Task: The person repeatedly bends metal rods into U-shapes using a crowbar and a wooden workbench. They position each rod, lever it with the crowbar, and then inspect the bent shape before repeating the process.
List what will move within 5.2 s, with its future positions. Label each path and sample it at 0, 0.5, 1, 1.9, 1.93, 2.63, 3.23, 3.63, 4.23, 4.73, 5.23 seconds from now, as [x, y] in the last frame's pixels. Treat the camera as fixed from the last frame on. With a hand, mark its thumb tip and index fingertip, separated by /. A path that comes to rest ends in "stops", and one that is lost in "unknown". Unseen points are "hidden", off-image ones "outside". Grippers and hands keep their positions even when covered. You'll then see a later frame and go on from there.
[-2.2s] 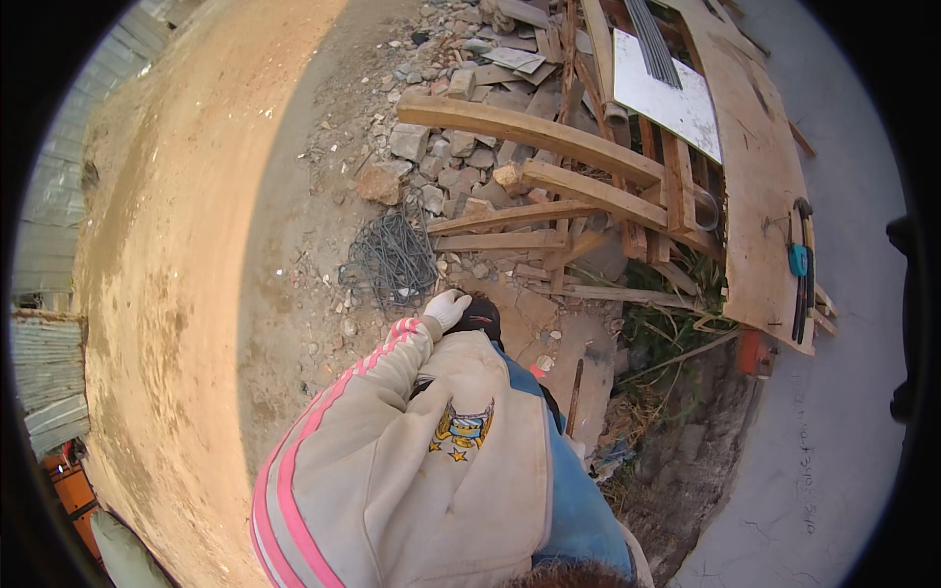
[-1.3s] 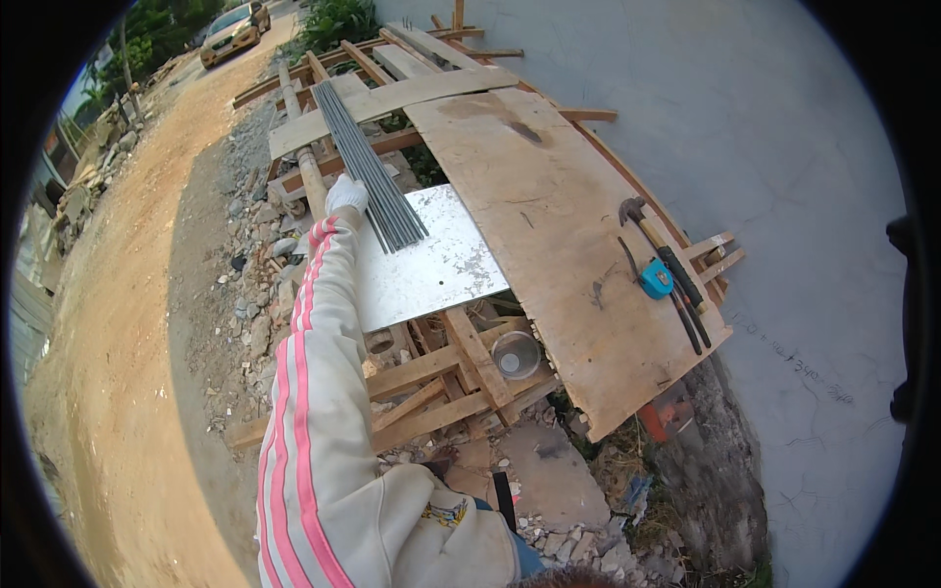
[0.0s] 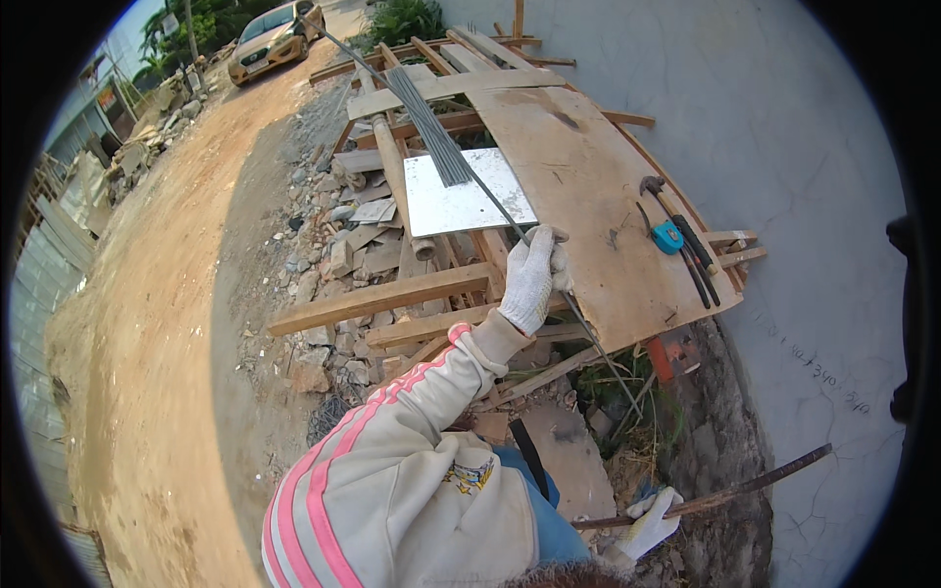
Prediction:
thin steel rod: [507, 218] [625, 302] [695, 421] [700, 389] [700, 389] [685, 362] [677, 347] [677, 354] [672, 370] stops
rusty crowbar (rebar bending bar): [713, 500] [678, 475] [716, 499] [711, 506] [711, 503] [709, 479] [705, 451] [705, 456] [744, 455] [721, 410] [720, 402]
left hand: [544, 229]/[563, 241] [646, 409]/[660, 423] [701, 401]/[699, 406] [707, 411]/[701, 409] [705, 409]/[700, 408] [679, 330]/[679, 323] [670, 310]/[662, 281] [671, 314]/[663, 280] [664, 311]/[654, 272] stops
right hand: [670, 490]/[661, 498] [627, 517]/[633, 514] [691, 536]/[696, 538] [690, 534]/[694, 537] [690, 532]/[693, 536] [699, 506]/[704, 508] [695, 480]/[699, 485] [693, 481]/[698, 488] [737, 476]/[744, 475] [738, 427]/[745, 432] [735, 414]/[744, 415]

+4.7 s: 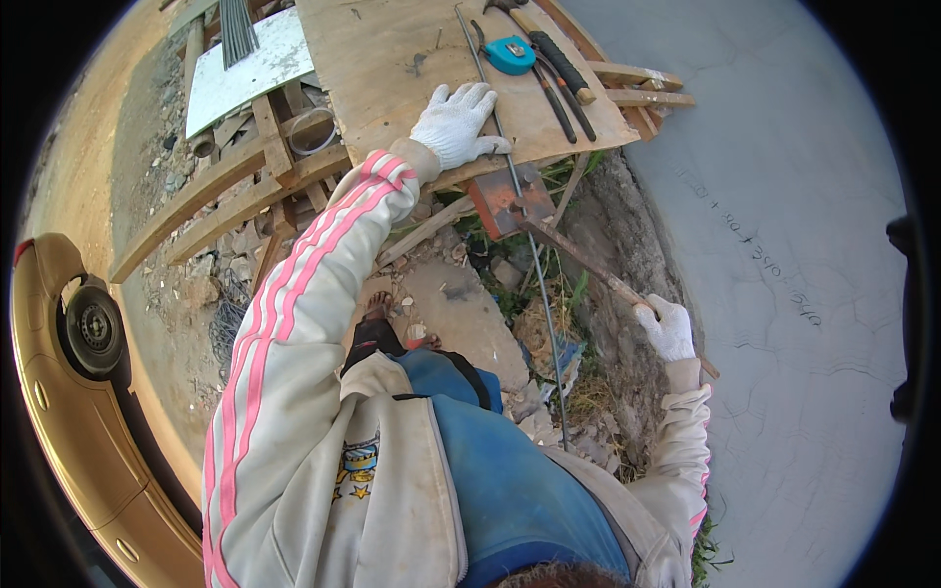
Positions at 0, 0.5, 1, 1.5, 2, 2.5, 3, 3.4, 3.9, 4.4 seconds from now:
thin steel rod: [525, 218] [522, 217] [523, 217] [526, 227] [527, 225] [525, 232] [526, 232] [517, 226] [501, 217] [522, 213]
rusty crowbar (rebar bending bar): [610, 281] [610, 269] [614, 270] [609, 275] [609, 277] [612, 283] [602, 297] [570, 321] [526, 345] [523, 358]
left hand: [505, 144]/[491, 91] [502, 144]/[489, 92] [506, 143]/[488, 93] [493, 142]/[479, 126] [560, 420]/[554, 445] [556, 417]/[543, 442] [511, 416]/[508, 439] [414, 396]/[423, 408] [337, 311]/[359, 297] [342, 317]/[361, 302]
right hand: [634, 308]/[646, 315] [631, 290]/[646, 292] [628, 291]/[641, 294] [623, 298]/[636, 304] [615, 302]/[638, 307] [609, 301]/[631, 304] [597, 320]/[619, 328] [555, 351]/[573, 371] [500, 416]/[510, 427] [497, 463]/[498, 470]

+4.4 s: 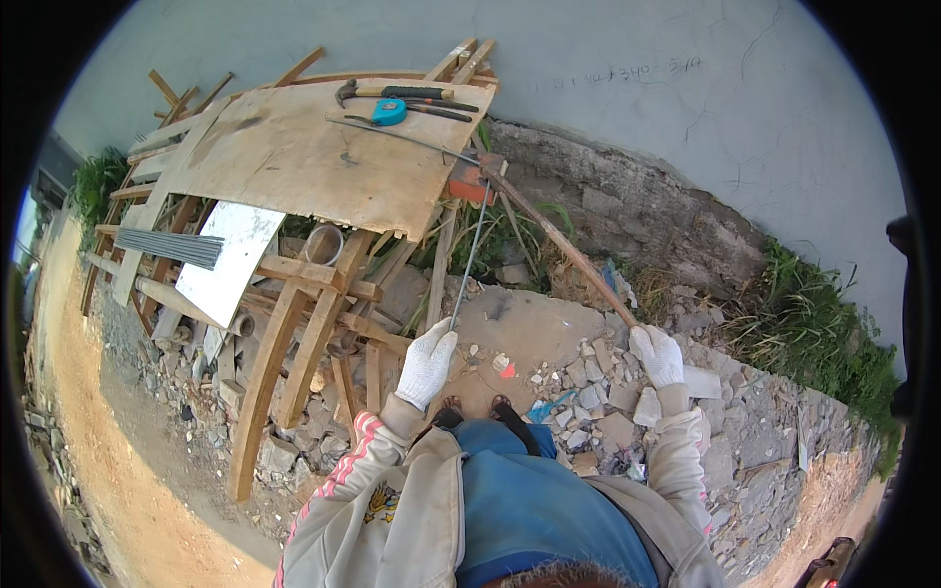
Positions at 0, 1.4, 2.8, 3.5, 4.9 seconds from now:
thin steel rod: [488, 173] [467, 187] outside outside [455, 158]
rusty crowbar (rebar bending bar): [576, 257] [527, 294] [726, 320] [740, 171] [551, 168]
left hand: [453, 335]/[453, 321] [358, 292]/[363, 283] [370, 295]/[367, 287] [234, 354]/[259, 361] [350, 312]/[345, 308]
right hand: [636, 330]/[643, 340] [541, 376]/[555, 391] [547, 315]/[541, 331] [639, 207]/[640, 190] [582, 228]/[587, 230]

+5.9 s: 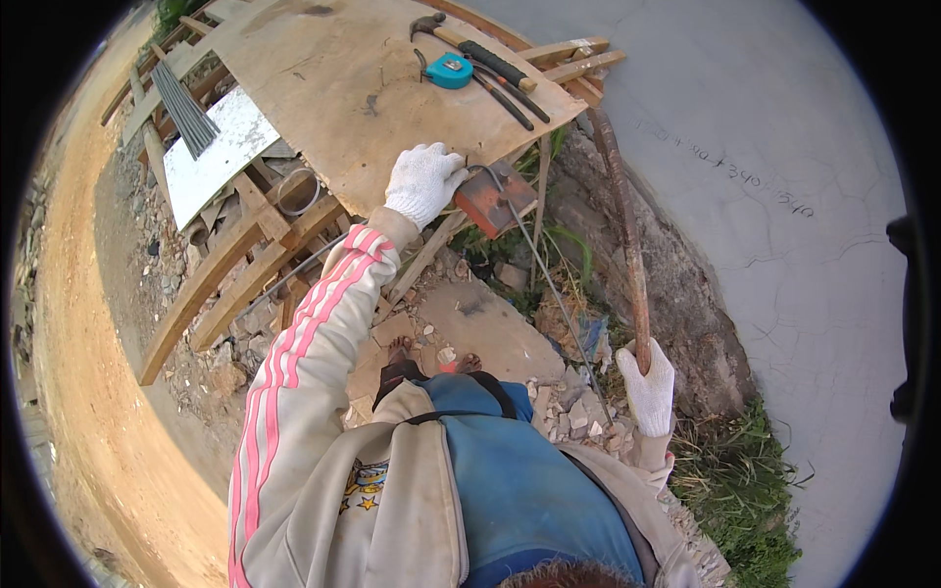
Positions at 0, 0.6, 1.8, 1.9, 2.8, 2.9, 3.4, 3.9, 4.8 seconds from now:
rusty crowbar (rebar bending bar): [634, 257] [612, 264] [605, 245] [607, 244] [602, 300] [596, 310] [586, 316] [577, 317] [568, 341]
left hand: [463, 175]/[456, 169] [462, 174]/[455, 166] [459, 174]/[452, 166] [459, 174]/[453, 166] [471, 169]/[464, 162] [476, 168]/[468, 161] [479, 167]/[471, 161] [472, 166]/[466, 160] [433, 349]/[440, 322]
right hand: [620, 349]/[631, 355] [647, 301]/[668, 303] [654, 269]/[670, 269] [654, 271]/[672, 271] [638, 390]/[650, 397] [620, 407]/[631, 416] [609, 417]/[624, 436] [604, 418]/[621, 437] [575, 444]/[586, 454]

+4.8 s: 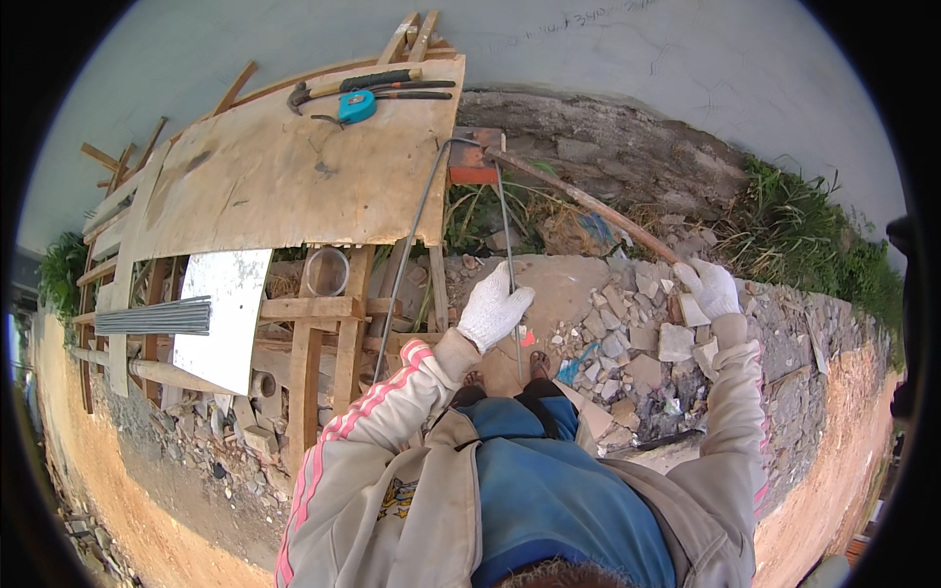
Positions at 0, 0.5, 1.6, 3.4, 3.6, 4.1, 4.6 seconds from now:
thin steel rod: [453, 140] [452, 140] [450, 142] [355, 134] [349, 129] [326, 142] [325, 142]
rusty crowbar (rebar bending bar): [603, 210] [602, 242] [586, 237] [474, 104] [464, 102] [452, 103] [537, 103]
left hand: [532, 289]/[516, 272] [481, 276]/[471, 270] [467, 278]/[456, 274] [475, 185]/[477, 193] [457, 189]/[449, 198] [389, 141]/[348, 139] [393, 147]/[338, 140]
right hand: [676, 267]/[687, 272] [648, 315]/[664, 319] [636, 324]/[654, 325] [537, 161]/[544, 164] [525, 164]/[531, 167] [503, 161]/[514, 163] [596, 156]/[605, 157]

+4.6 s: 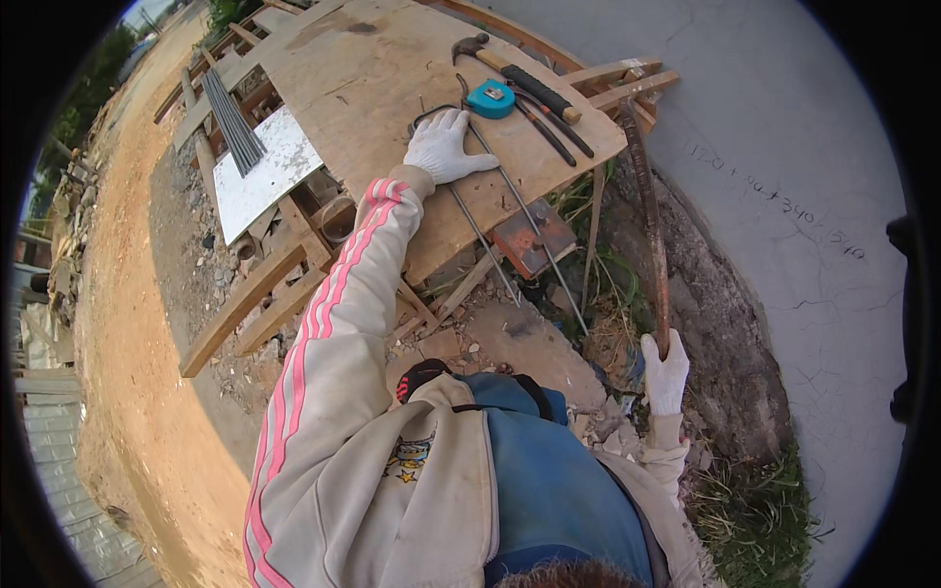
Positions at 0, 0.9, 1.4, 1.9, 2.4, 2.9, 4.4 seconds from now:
rusty crowbar (rebar bending bar): [656, 243] [663, 298] [658, 294] [643, 293] [606, 358] [615, 362] [605, 360]
left hand: [495, 161]/[462, 113] [495, 157]/[459, 104] [494, 159]/[459, 106] [495, 159]/[460, 106] [498, 158]/[464, 105] [510, 191]/[499, 127] [514, 188]/[506, 128]
right hand: [648, 339]/[657, 347] [717, 330]/[726, 327] [713, 321]/[720, 318] [702, 327]/[714, 328] [631, 437]/[642, 451] [631, 434]/[647, 451] [606, 445]/[619, 467]

